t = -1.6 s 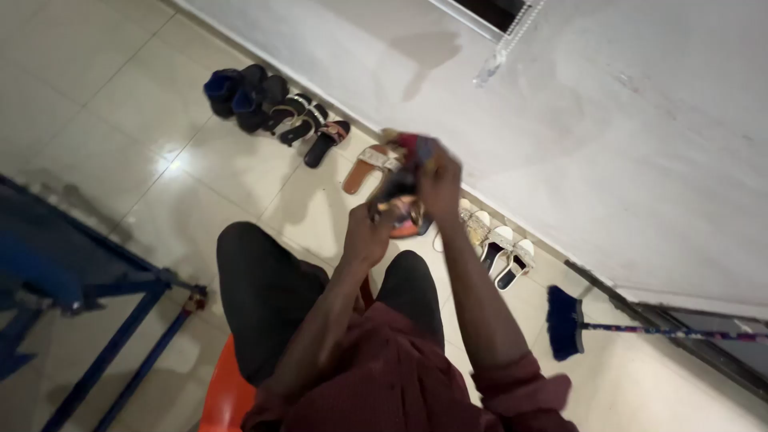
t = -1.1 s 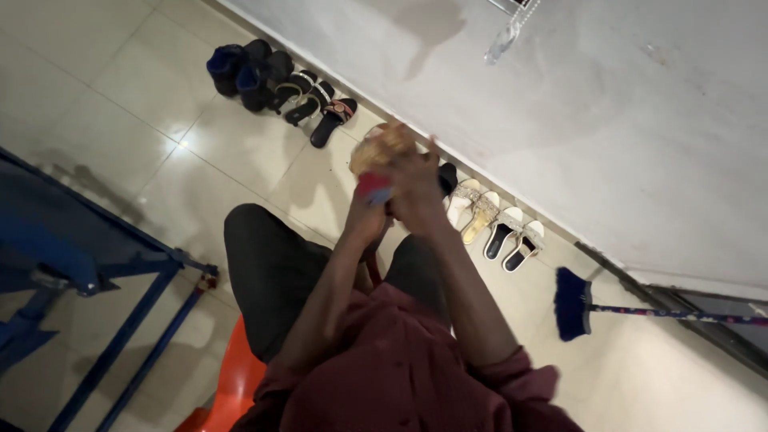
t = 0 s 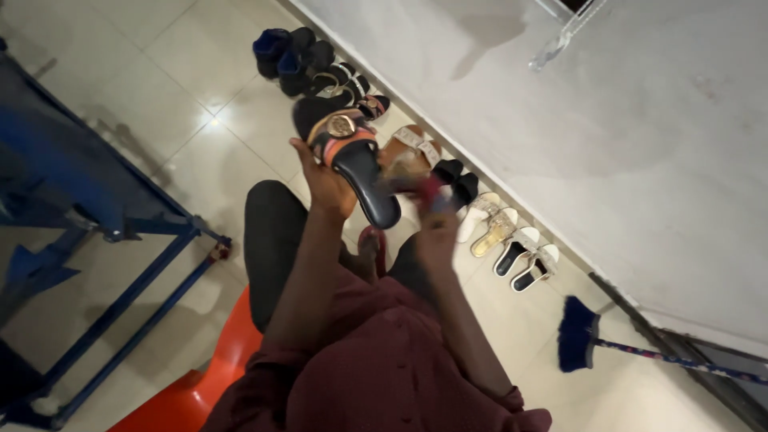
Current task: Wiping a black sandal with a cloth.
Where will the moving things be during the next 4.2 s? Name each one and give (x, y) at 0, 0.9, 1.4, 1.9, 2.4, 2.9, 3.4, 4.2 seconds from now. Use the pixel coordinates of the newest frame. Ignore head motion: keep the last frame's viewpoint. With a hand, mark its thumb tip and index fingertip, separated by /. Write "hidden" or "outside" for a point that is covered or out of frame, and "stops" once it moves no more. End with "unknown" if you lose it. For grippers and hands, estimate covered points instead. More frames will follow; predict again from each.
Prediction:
patterned yellow, red and blue cloth: (414, 182) (357, 198) (386, 176) (343, 179) (366, 197) (357, 204) (366, 194) (347, 204)
black sandal with orange strap and gold medallion: (348, 162) (358, 160) (364, 192) (352, 179) (369, 189) (362, 170) (369, 181) (352, 178)
left hand: (288, 141)/(355, 122) (319, 149)/(372, 143) (328, 154)/(373, 154) (322, 158)/(370, 156) (337, 173)/(385, 171) (330, 176)/(382, 175) (343, 186)/(389, 183) (322, 192)/(371, 176)
right hand: (420, 203)/(416, 194) (355, 209)/(355, 184) (382, 185)/(382, 168) (350, 193)/(348, 174) (366, 209)/(366, 185) (350, 222)/(366, 187) (350, 200)/(368, 165) (330, 222)/(344, 175)

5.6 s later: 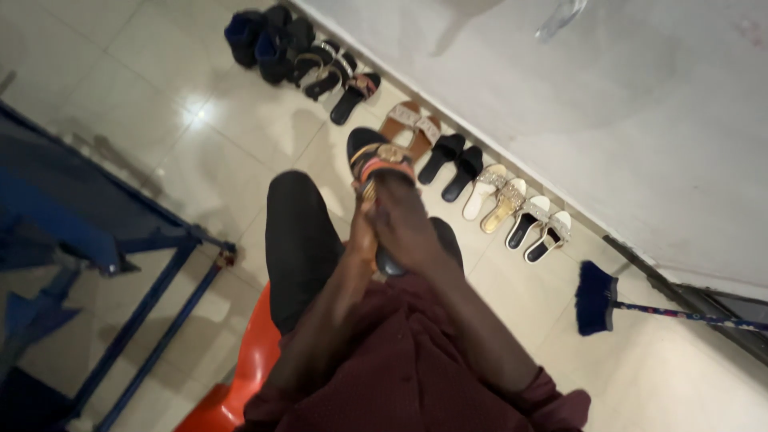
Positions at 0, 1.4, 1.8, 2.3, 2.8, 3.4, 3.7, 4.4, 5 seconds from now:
patterned yellow, red and blue cloth: (368, 192) (398, 256) (387, 235) (339, 113) (373, 146) (366, 115) (362, 120) (446, 128) (438, 120)
black sandal with orange strap and gold medallion: (383, 186) (364, 177) (391, 122) (350, 88) (384, 127) stops
black sandal with orange strap and gold medallion: (355, 97) (355, 97) (355, 97) (355, 97) (355, 97) (362, 108) (358, 78) (427, 138) (421, 143)
left hand: (353, 189)/(398, 182) (369, 164)/(376, 167) (396, 144)/(375, 116) (391, 97)/(376, 82) (359, 83)/(359, 89) (327, 95)/(331, 96) (330, 89)/(314, 86) (426, 130)/(429, 122) (424, 129)/(426, 128)
right hand: (372, 208)/(373, 181) (420, 211)/(408, 216) (386, 188)/(380, 183) (372, 110)/(355, 130) (363, 121)/(367, 107) (391, 110)/(384, 109) (386, 96)/(387, 94) (517, 116)/(490, 109) (430, 140)/(442, 111)

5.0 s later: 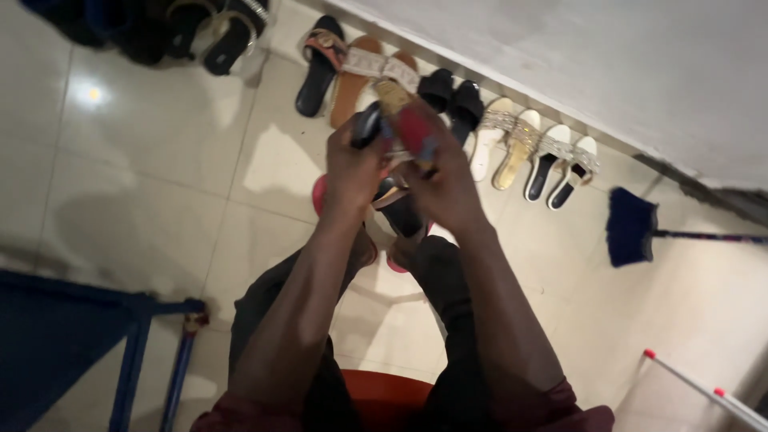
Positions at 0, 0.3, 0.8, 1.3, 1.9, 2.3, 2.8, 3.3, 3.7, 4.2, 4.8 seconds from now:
patterned yellow, red and blue cloth: (408, 124) (451, 112) (419, 123) (456, 118) (437, 132) (444, 121) (417, 134) (389, 147) (366, 158) (164, 355) outside
black sandal with orange strap and gold medallion: (390, 180) (401, 176) (405, 168) (389, 163) (390, 112) (347, 106) (427, 137) (426, 128) (278, 102) (148, 244) (81, 359)
left hand: (383, 130)/(385, 124) (413, 141)/(405, 132) (413, 146)/(409, 129) (387, 122)/(383, 120) (399, 141)/(393, 118) (331, 102)/(354, 98) (430, 161)/(408, 145) (424, 164)/(417, 148) (274, 130)/(292, 115) (169, 274)/(187, 257) (91, 403)/(102, 366)
right hand: (401, 160)/(412, 106) (447, 143)/(444, 119) (433, 138)/(425, 118) (453, 128)/(441, 126) (415, 145)/(410, 133) (438, 152)/(443, 133) (433, 162)/(424, 154) (427, 149)/(409, 149) (393, 201)/(388, 196) (187, 373)/(163, 345) outside

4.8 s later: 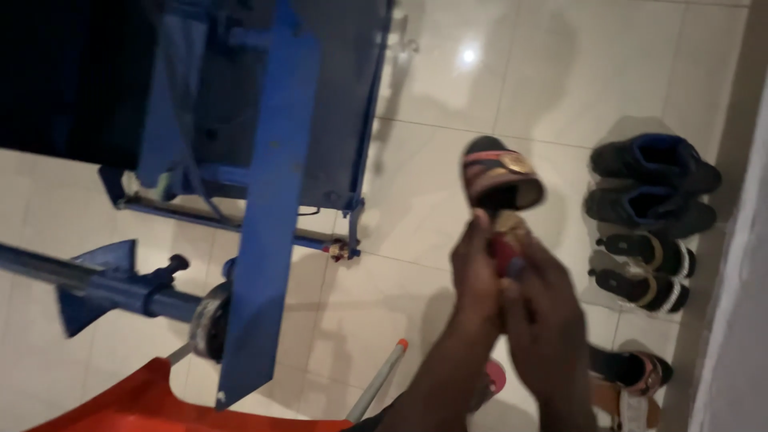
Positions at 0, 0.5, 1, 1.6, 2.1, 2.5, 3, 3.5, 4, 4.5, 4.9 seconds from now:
patterned yellow, red and blue cloth: (509, 246) (513, 217) (503, 213) (503, 196) (511, 235) (522, 210) (526, 216) (643, 250) outside outside outside
black sandal with orange strap and gold medallion: (502, 198) (526, 199) (510, 190) (509, 178) (504, 188) (537, 174) (539, 178) (663, 234) outside outside outside
left hand: (476, 213)/(500, 214) (493, 219)/(523, 220) (478, 217)/(512, 218) (478, 210)/(512, 208) (483, 207)/(518, 219) (502, 201)/(540, 207) (503, 199)/(543, 201) (601, 238)/(627, 247) outside outside outside
right hand: (510, 282)/(516, 250) (511, 236)/(512, 217) (502, 231)/(502, 206) (504, 216)/(504, 213) (510, 260)/(513, 237) (518, 241)/(519, 217) (520, 246)/(527, 223) (618, 271)/(625, 258) outside outside outside

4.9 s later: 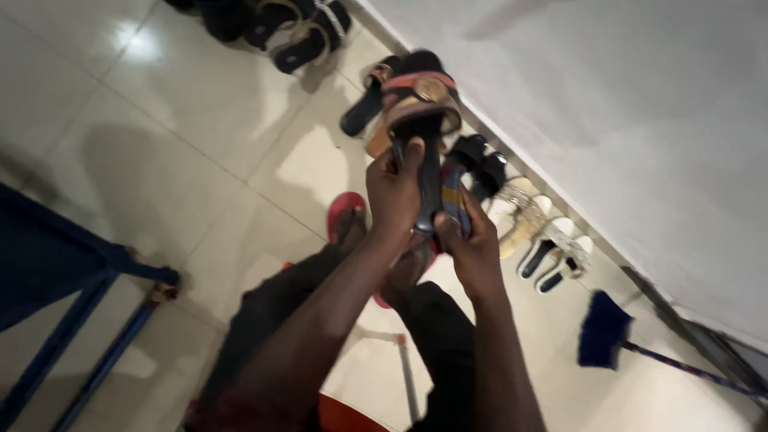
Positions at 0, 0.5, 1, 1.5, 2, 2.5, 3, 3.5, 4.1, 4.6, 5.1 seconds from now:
patterned yellow, red and blue cloth: (454, 202) (455, 247) (373, 195) (321, 172) (315, 109) (315, 109) (334, 42) (393, 249) (538, 268) (544, 254) (581, 284)
black sandal with orange strap and gold medallion: (421, 134) (443, 97) (400, 138) (382, 115) stops
black sandal with silver and gold straps: (310, 40) (310, 40) (310, 40) (310, 40) (310, 40) (329, 49) (345, 17) (420, 145) (555, 250) (538, 245) (502, 254)
left hand: (426, 148)/(427, 170) (436, 140)/(431, 138) (364, 116)/(365, 110) (318, 131)/(332, 127) (300, 130)/(315, 126) (273, 127)/(291, 122) (205, 127)/(242, 109) (384, 166)/(391, 137) (509, 262)/(520, 238) (495, 255)/(488, 208) (497, 253)/(505, 238)
right hand: (448, 213)/(459, 181) (463, 237)/(449, 229) (393, 148)/(388, 156) (324, 156)/(325, 158) (324, 111)/(310, 87) (317, 105)/(307, 87) (346, 66)/(341, 28) (411, 262)/(402, 219) (531, 287)/(556, 258) (555, 264)/(544, 253) (628, 285)/(601, 255)

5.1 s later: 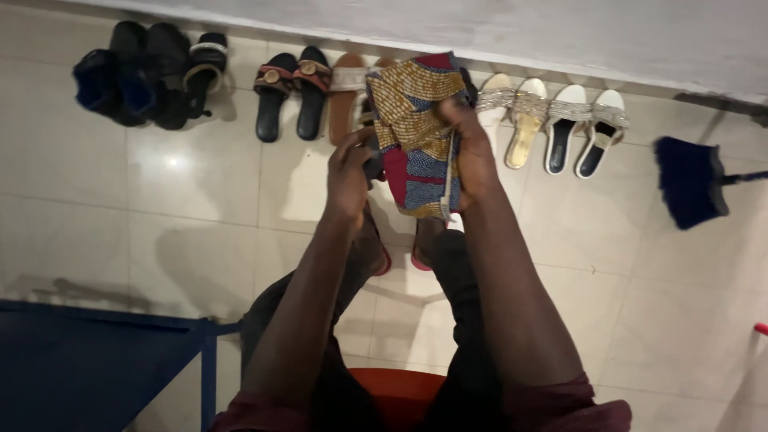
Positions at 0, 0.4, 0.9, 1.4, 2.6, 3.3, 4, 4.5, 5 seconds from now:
patterned yellow, red and blue cloth: (416, 132) (394, 127) (388, 145) (399, 143) (415, 111) (411, 69) (365, 130) (361, 89) (344, 114)
black sandal with silver and gold straps: (378, 150) (392, 138) (402, 103) (376, 157) (351, 125) (365, 141) (342, 87) (351, 85) (342, 78)
left hand: (366, 153)/(374, 134) (349, 127)/(380, 139) (369, 126)/(376, 133) (382, 140)/(390, 139) (348, 119)/(362, 127) (358, 122)/(385, 148) (326, 108)/(340, 95) (340, 110)/(369, 124) (331, 119)/(353, 120)
right hand: (452, 103)/(424, 90) (431, 97)/(411, 90) (407, 139)/(403, 124) (417, 127)/(413, 118) (436, 97)/(425, 84) (428, 100)/(427, 91) (400, 134)/(369, 113) (402, 110)/(382, 118) (394, 123)/(364, 99)

